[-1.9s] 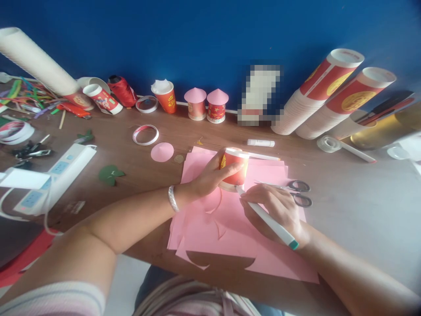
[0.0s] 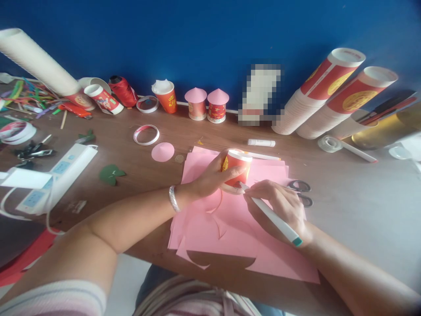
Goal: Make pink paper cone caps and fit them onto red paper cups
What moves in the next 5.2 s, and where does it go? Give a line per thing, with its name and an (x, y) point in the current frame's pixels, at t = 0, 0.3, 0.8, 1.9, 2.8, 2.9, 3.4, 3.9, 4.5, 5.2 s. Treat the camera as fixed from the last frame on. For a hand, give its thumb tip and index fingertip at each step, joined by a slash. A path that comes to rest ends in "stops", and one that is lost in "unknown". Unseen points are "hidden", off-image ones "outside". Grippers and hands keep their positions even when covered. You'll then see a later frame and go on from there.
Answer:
white marker with green end: (272, 216) (273, 216) (280, 223) (271, 226) (273, 220) (273, 220) (273, 220) (275, 223) (271, 221) (270, 221)
left hand: (246, 166)/(241, 162) (246, 165)/(241, 162) (238, 161)/(239, 154) (243, 163)/(241, 159) (239, 161)/(240, 158) (239, 161)/(240, 158) (238, 162)/(240, 158) (236, 161)/(239, 153) (242, 162)/(240, 152) (244, 165)/(240, 152)
right hand: (252, 192)/(248, 197) (252, 191)/(248, 198) (252, 197)/(251, 204) (245, 205)/(242, 210) (250, 197)/(245, 202) (250, 198)/(246, 201) (250, 198)/(245, 201) (250, 199)/(246, 204) stops

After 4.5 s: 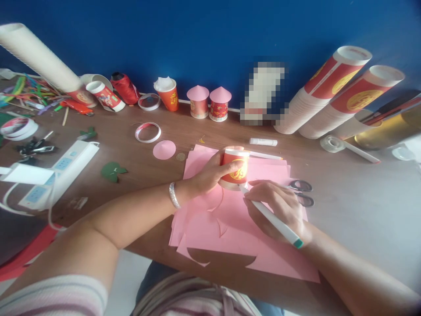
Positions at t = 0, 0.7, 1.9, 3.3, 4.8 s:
left hand: (244, 160)/(242, 150) (246, 163)/(242, 150) (247, 164)/(242, 151) (249, 166)/(244, 153) (251, 167)/(244, 154)

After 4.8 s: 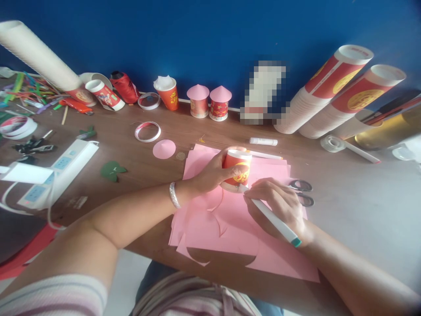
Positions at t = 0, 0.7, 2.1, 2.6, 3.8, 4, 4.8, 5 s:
white marker with green end: (272, 218) (274, 216) (272, 220) (272, 221) (273, 227) (272, 227) (272, 226) (274, 222)
left hand: (251, 167)/(244, 153) (249, 166)/(244, 153) (248, 164)/(243, 151) (248, 165)/(243, 151) (242, 159)/(243, 149) (250, 166)/(245, 151) stops
right hand: (251, 194)/(247, 200) (254, 193)/(250, 200) (254, 195)/(248, 204) (253, 196)/(248, 205) (250, 203)/(245, 212) (249, 205)/(244, 213) (251, 201)/(244, 210) (252, 198)/(247, 205)

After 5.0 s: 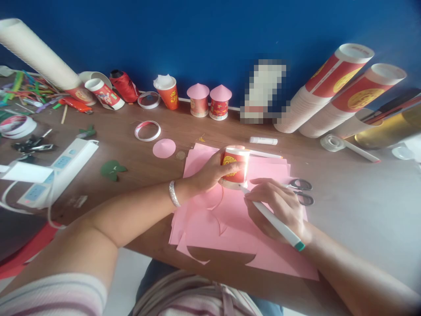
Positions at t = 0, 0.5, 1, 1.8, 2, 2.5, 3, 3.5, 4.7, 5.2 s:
left hand: (248, 163)/(244, 150) (247, 162)/(246, 151) (246, 164)/(246, 151) (246, 164)/(247, 152) (245, 165)/(247, 151) (246, 165)/(246, 151) (245, 166)/(246, 152) (249, 165)/(247, 159) (250, 168)/(247, 155) (247, 168)/(247, 155)

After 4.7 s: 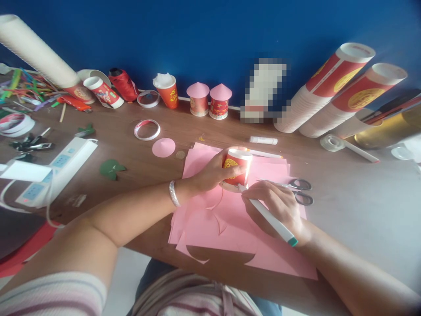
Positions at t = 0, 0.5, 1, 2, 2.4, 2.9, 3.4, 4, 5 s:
left hand: (250, 168)/(246, 155) (247, 168)/(247, 154) (248, 167)/(246, 155) (248, 167)/(246, 155) (248, 166)/(246, 155) (246, 165)/(244, 151) (247, 164)/(244, 152) (250, 164)/(247, 153) (243, 161)/(242, 147)

